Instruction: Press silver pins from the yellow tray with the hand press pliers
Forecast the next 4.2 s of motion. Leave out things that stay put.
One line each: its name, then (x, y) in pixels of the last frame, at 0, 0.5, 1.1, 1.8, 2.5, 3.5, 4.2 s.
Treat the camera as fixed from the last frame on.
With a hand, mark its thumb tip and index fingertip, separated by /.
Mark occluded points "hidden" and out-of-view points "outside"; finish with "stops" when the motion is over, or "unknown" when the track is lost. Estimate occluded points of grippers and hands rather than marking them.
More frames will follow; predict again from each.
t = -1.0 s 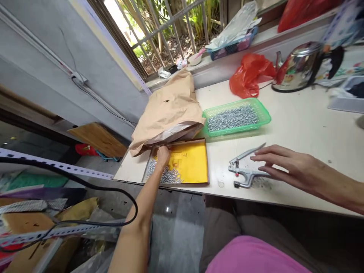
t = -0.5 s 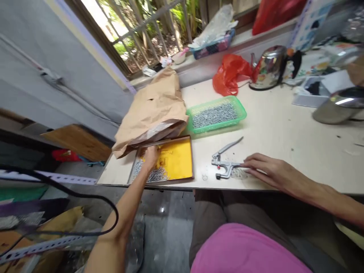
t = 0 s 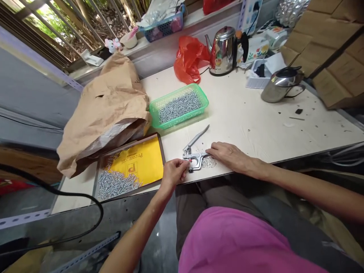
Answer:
silver hand press pliers: (197, 156) (198, 156) (200, 160) (198, 160) (208, 154) (194, 154) (199, 168)
small silver pin: (189, 161) (191, 163) (195, 171) hidden hidden hidden hidden
left hand: (191, 162)/(189, 167) (193, 163)/(189, 170) (200, 170)/(193, 177) (196, 166)/(193, 169) (208, 157)/(206, 155) (238, 184)/(226, 160) (108, 173)/(108, 177)
right hand: (215, 155)/(210, 156) (217, 155)/(213, 158) (213, 161)/(203, 143) (211, 158)/(210, 148) (212, 154)/(214, 153) (185, 182)/(187, 183) (188, 126)/(182, 120)

